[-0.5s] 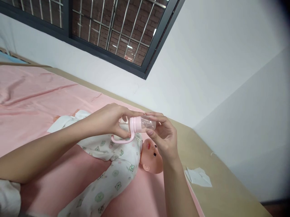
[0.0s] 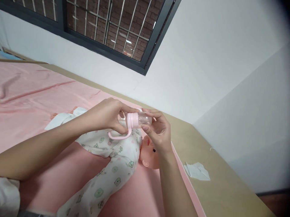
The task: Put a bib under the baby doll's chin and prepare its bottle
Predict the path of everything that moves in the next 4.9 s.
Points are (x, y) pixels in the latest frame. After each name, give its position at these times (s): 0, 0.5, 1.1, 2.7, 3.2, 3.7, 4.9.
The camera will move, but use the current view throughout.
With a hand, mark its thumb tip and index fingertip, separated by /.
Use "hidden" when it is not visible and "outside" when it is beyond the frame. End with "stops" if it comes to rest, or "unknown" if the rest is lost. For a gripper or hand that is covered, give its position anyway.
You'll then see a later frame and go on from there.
clear baby bottle with pink handles: (126, 121) (127, 120) (155, 113) (163, 128) stops
clear plastic bottle cap: (145, 119) (145, 120) (173, 112) (169, 122) stops
left hand: (124, 127)/(140, 114) (127, 127)/(139, 115) (139, 123)/(144, 112) (128, 215)/(123, 214) (128, 212)/(124, 211) outside/(135, 216) (127, 214)/(125, 215)
right hand: (143, 125)/(146, 116) (142, 124)/(145, 115) (169, 113)/(172, 106) (160, 133)/(169, 128) (159, 132)/(162, 130) stops

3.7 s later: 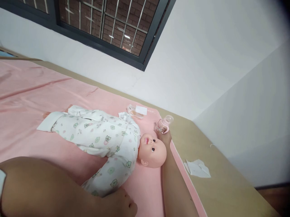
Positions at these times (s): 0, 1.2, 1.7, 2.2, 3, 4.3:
left hand: outside/(133, 216) (126, 214)/(123, 216) (128, 215)/(125, 216) outside outside outside

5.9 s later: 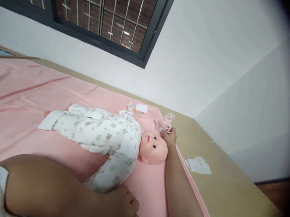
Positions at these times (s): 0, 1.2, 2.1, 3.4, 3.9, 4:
clear baby bottle with pink handles: (164, 124) (166, 121) (133, 117) (132, 117) (114, 95) (111, 92)
clear plastic bottle cap: (170, 118) (178, 119) (147, 111) (149, 110) (179, 111) (173, 116)
right hand: (163, 131)/(168, 129) (173, 116)/(179, 112) (138, 111)/(146, 103) (140, 110)/(147, 102) (172, 110)/(180, 104) (168, 115)/(174, 109)

